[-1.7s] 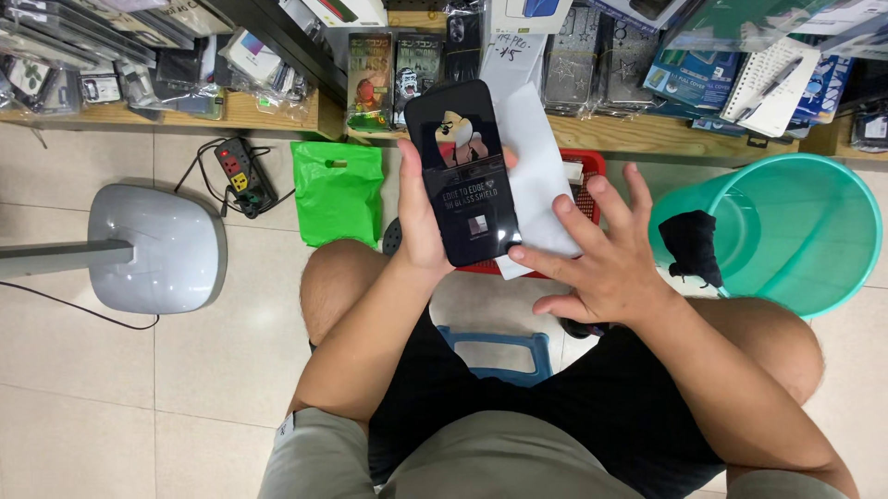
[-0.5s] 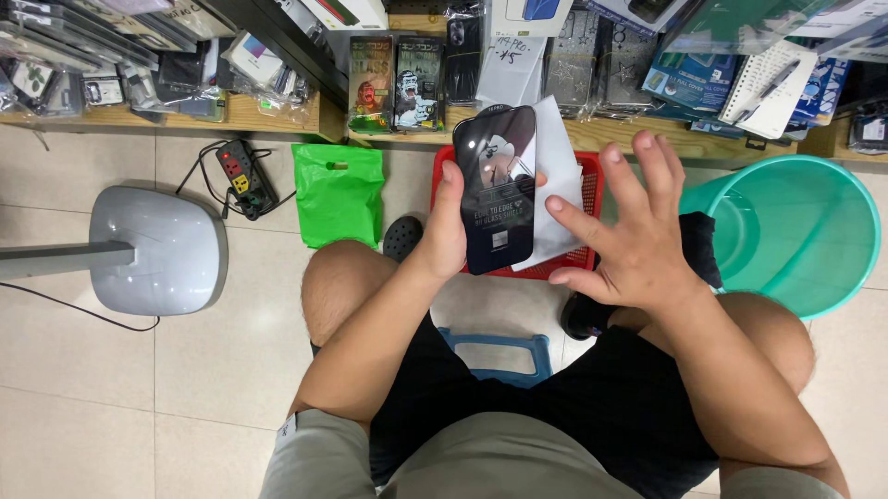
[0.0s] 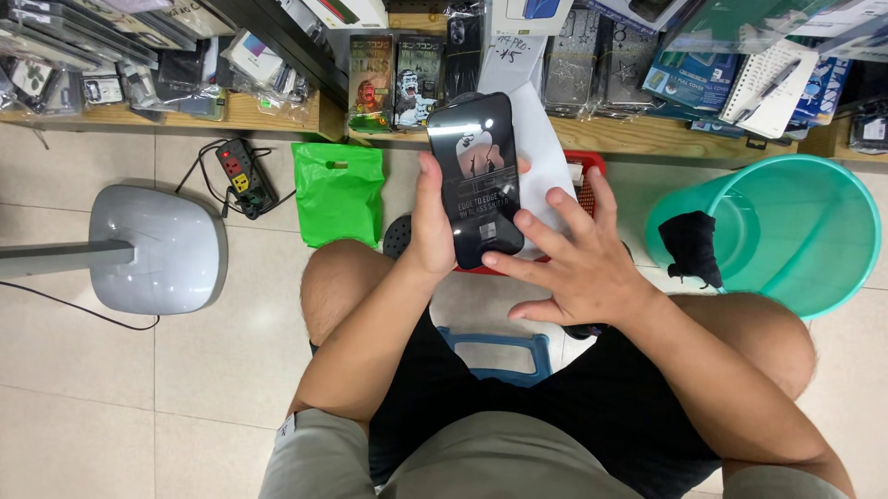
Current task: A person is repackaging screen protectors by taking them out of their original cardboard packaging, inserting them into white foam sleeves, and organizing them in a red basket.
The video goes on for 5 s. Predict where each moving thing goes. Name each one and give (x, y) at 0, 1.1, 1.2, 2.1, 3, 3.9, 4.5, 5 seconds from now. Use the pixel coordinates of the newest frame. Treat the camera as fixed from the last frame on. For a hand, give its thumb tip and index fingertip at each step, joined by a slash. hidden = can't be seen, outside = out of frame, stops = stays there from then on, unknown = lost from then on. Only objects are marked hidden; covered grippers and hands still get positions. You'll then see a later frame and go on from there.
black glass screen protector: (476, 180) (516, 197) (504, 188) (568, 217) (558, 229) (527, 215) (499, 189) (473, 171)
white foam sleeve: (540, 166) (570, 167) (561, 166) (558, 189) (561, 181) (578, 238) (547, 195) (522, 167)
left hand: (424, 151)/(517, 160) (471, 170)/(539, 162) (457, 164)/(538, 169) (552, 237)/(583, 193) (550, 255)/(571, 214) (485, 170)/(561, 188) (450, 151)/(516, 169) (413, 138)/(477, 145)
right hand: (506, 317)/(481, 264) (508, 318)/(489, 245) (505, 321)/(483, 258) (564, 278)/(560, 194) (608, 252)/(584, 171) (591, 261)/(574, 158) (554, 299)/(541, 189) (549, 332)/(528, 252)

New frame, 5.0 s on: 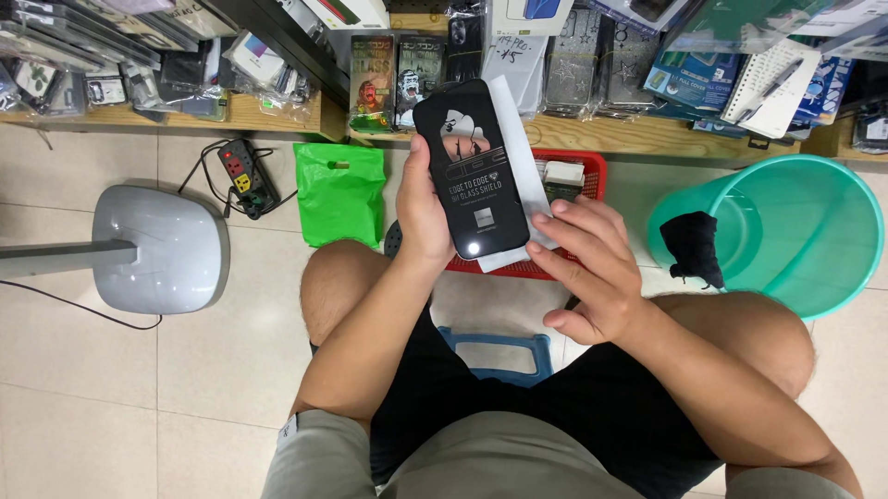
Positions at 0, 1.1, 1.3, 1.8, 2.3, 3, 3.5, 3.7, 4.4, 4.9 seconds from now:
black glass screen protector: (470, 171) (531, 167) (542, 164) (506, 171) (529, 199) (557, 207) (550, 220) (550, 223) (560, 236) (562, 218)
white foam sleeve: (520, 166) (493, 144) (499, 139) (503, 171) (536, 199) (571, 202) (571, 214) (571, 221) (563, 202) (543, 174)
left hand: (411, 137)/(474, 144) (510, 189)/(550, 159) (541, 195)/(540, 141) (511, 160)/(515, 144) (539, 181)/(541, 171) (562, 261)/(572, 183) (574, 270)/(568, 220) (580, 269)/(568, 223) (578, 295)/(569, 205) (580, 282)/(555, 191)
right hand: (547, 331)/(526, 251) (507, 249)/(564, 159) (520, 248)/(586, 143) (514, 277)/(530, 189) (551, 305)/(517, 237) (586, 313)/(539, 227) (591, 315)/(532, 232) (600, 318)/(533, 236) (608, 265)/(572, 172) (553, 253)/(573, 154)

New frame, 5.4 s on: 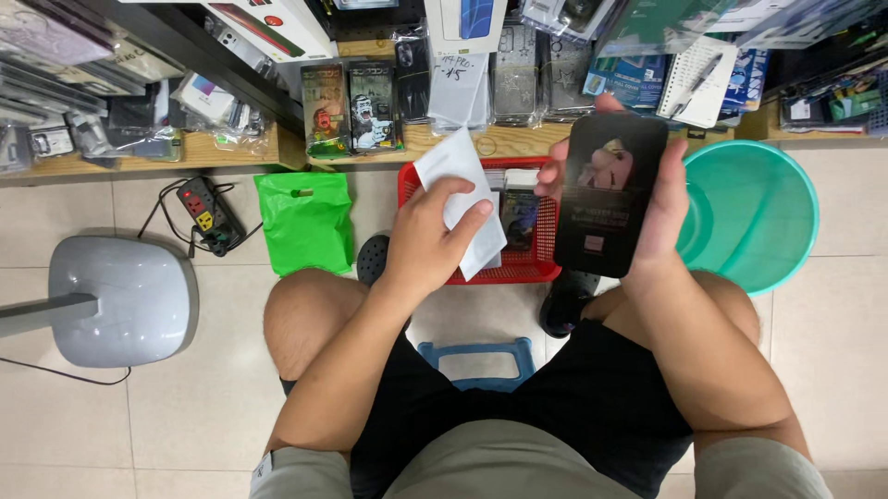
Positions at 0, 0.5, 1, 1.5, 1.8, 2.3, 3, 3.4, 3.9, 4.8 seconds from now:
black glass screen protector: (609, 193) (568, 225) (552, 235) (543, 223) (547, 225) (541, 224) (545, 224) (544, 226) (542, 224) (621, 159)
white foam sleeve: (462, 198) (471, 208) (474, 215) (476, 218) (477, 218) (476, 218) (478, 221) (480, 221) (480, 221) (491, 195)
left hand: (484, 205)/(472, 192) (462, 208)/(477, 191) (471, 211)/(482, 198) (469, 209)/(482, 198) (469, 210)/(483, 200) (471, 210)/(483, 201) (473, 215)/(486, 204) (474, 213)/(481, 197) (478, 212)/(481, 185) (478, 207)/(471, 169)
right hand: (678, 144)/(599, 102) (614, 160)/(553, 138) (605, 192)/(535, 156) (592, 182)/(530, 156) (599, 173)/(544, 141) (580, 165)/(529, 149) (590, 168)/(535, 145) (591, 180)/(532, 154) (590, 175)/(532, 148) (703, 113)/(662, 79)

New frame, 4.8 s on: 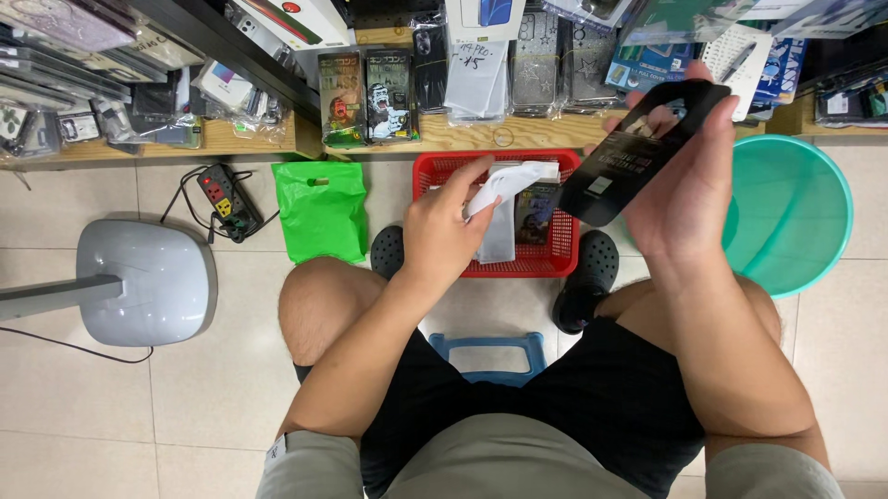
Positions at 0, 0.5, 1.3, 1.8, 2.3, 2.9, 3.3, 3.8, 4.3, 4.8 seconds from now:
black glass screen protector: (642, 152) (641, 146) (643, 159) (621, 166) (634, 151) (607, 157) (548, 170) hidden hidden hidden
white foam sleeve: (505, 187) (510, 190) (514, 193) (508, 201) (521, 200) (535, 205) (526, 225) (515, 228) (476, 177) (500, 217)
left hand: (492, 199)/(486, 160) (475, 206)/(497, 186) (480, 199)/(496, 195) (479, 209)/(506, 198) (494, 206)/(512, 197) (526, 216)/(523, 204) (529, 213)/(524, 206) (527, 211)/(516, 206) (440, 137)/(438, 131) (396, 131)/(392, 116)
right hand: (732, 105)/(690, 68) (734, 117)/(711, 81) (744, 133)/(713, 97) (706, 147)/(694, 108) (693, 130)/(722, 102) (600, 158)/(656, 118) (585, 162)/(544, 151) (564, 169)/(533, 173) (502, 189)/(500, 190) (514, 220)/(516, 218)

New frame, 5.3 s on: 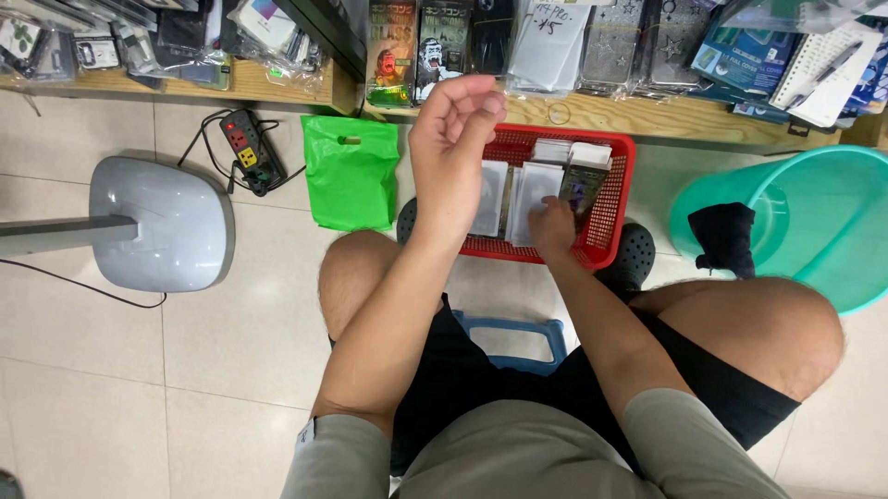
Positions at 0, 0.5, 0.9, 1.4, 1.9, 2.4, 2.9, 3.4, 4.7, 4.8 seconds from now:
white foam sleeve: (490, 197) (490, 197) (490, 197) (501, 188) (609, 88) (732, 146) (723, 164) (576, 221) (599, 236) (605, 239)
left hand: (491, 105)/(493, 89) (484, 75)/(486, 60) (475, 74)/(482, 62) (483, 74)/(489, 65) (447, 59)/(440, 32) (411, 232)/(398, 228) (407, 218)/(398, 196) (520, 172)/(626, 161) (536, 194)/(645, 210) (546, 198)/(651, 215)
right hand: (537, 212)/(543, 201) (474, 216)/(504, 191) (494, 216)/(495, 214) (502, 209)/(501, 212) (630, 132)/(636, 129) (764, 171)/(773, 165) (742, 193)/(746, 182) (574, 258)/(563, 245) (576, 279)/(565, 289) (585, 275)/(571, 284)

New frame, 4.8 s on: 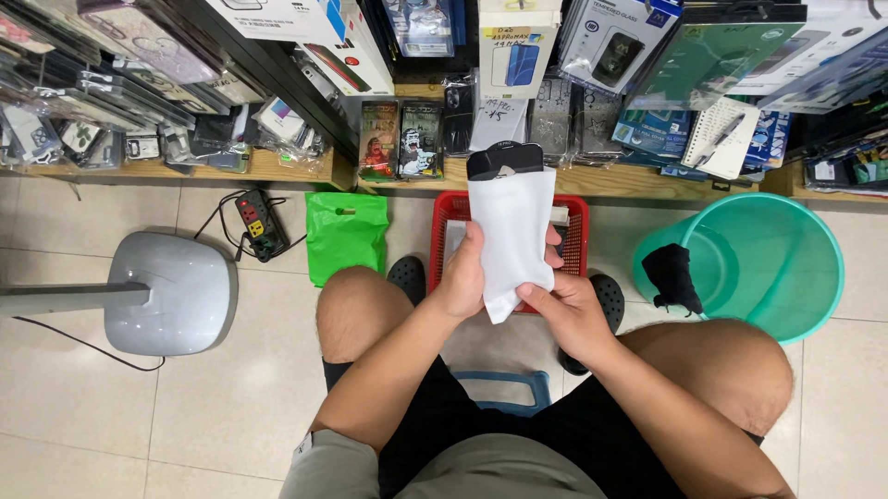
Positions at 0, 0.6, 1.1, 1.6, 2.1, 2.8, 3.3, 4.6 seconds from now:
white foam sleeve: (513, 243) (556, 312) (570, 348) (536, 328) (539, 312) (531, 277) (510, 260) (501, 250)
black glass screen protector: (505, 161) (591, 231) (662, 237) (584, 271) (544, 297) (529, 273) (510, 253) (504, 247)
left hand: (474, 219)/(558, 232) (523, 255)/(597, 305) (556, 309)/(609, 358) (537, 258)/(606, 297) (517, 241)/(590, 294) (501, 233)/(565, 251) (474, 218)/(540, 228) (473, 214)/(535, 218)
right hand: (521, 288)/(513, 299) (664, 270)/(610, 193) (772, 199)/(688, 146) (676, 216)/(599, 190) (620, 222)/(553, 215) (558, 294)/(551, 215) (523, 336)/(503, 280) (494, 349)/(475, 296)

